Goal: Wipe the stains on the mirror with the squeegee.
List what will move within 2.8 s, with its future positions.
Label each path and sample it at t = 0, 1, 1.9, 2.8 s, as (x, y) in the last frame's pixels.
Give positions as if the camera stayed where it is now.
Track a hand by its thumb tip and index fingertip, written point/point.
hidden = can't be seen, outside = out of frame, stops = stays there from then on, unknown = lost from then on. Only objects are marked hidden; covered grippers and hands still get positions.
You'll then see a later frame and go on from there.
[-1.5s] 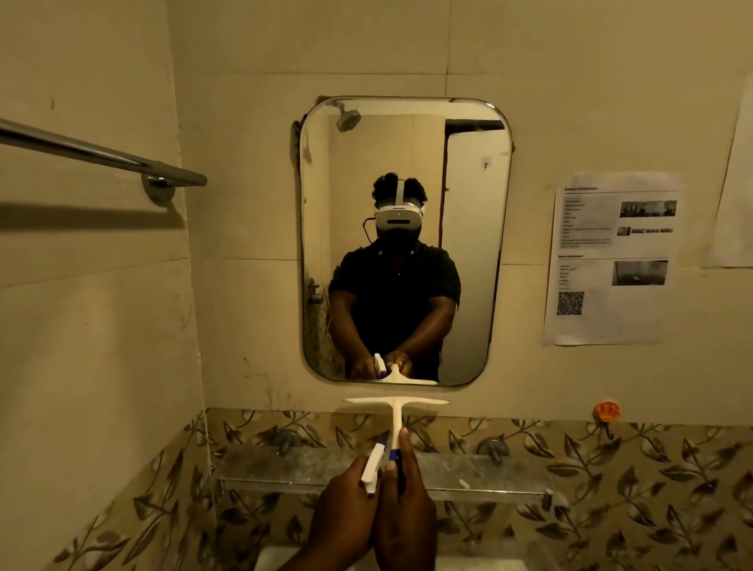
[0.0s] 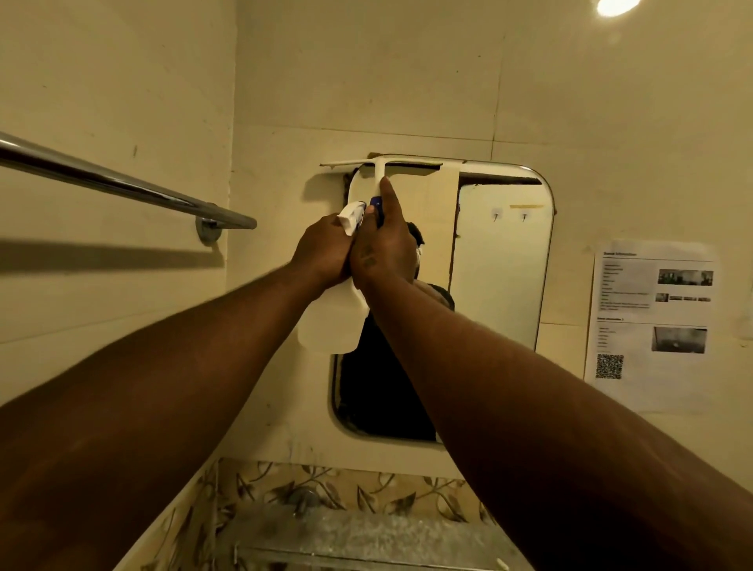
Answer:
white squeegee with blue handle: (379, 180) (369, 323) (368, 449) (448, 480)
white spray bottle with blue nozzle: (335, 300) (324, 465) outside outside
left hand: (362, 214)/(352, 229) (353, 364)/(353, 363) (361, 494)/(372, 503) (445, 522)/(452, 518)
right hand: (370, 206)/(392, 181) (359, 363)/(379, 332) (360, 499)/(373, 462) (452, 532)/(459, 485)

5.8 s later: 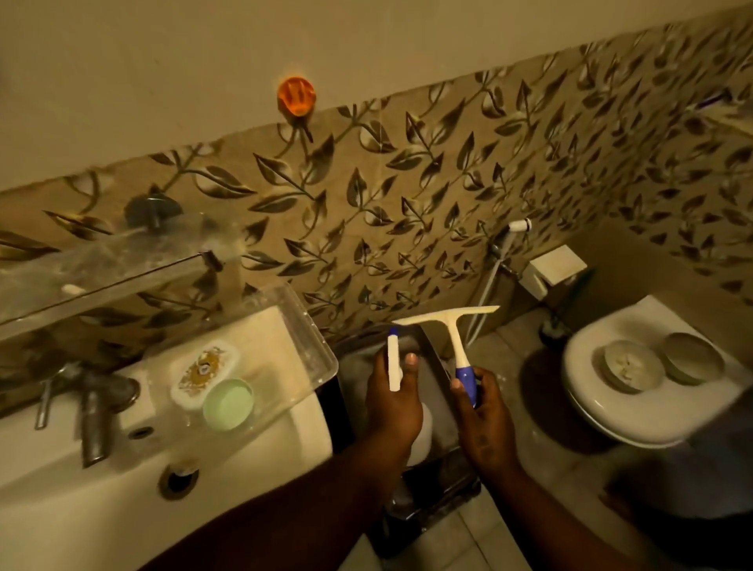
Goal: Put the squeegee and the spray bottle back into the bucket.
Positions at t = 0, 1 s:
white squeegee with blue handle: (456, 341) (397, 365)
white spray bottle with blue nozzle: (405, 406) (376, 390)
left hand: (408, 354)/(392, 345) (383, 372)/(367, 366)
right hand: (451, 380)/(457, 371) (399, 387)/(401, 381)

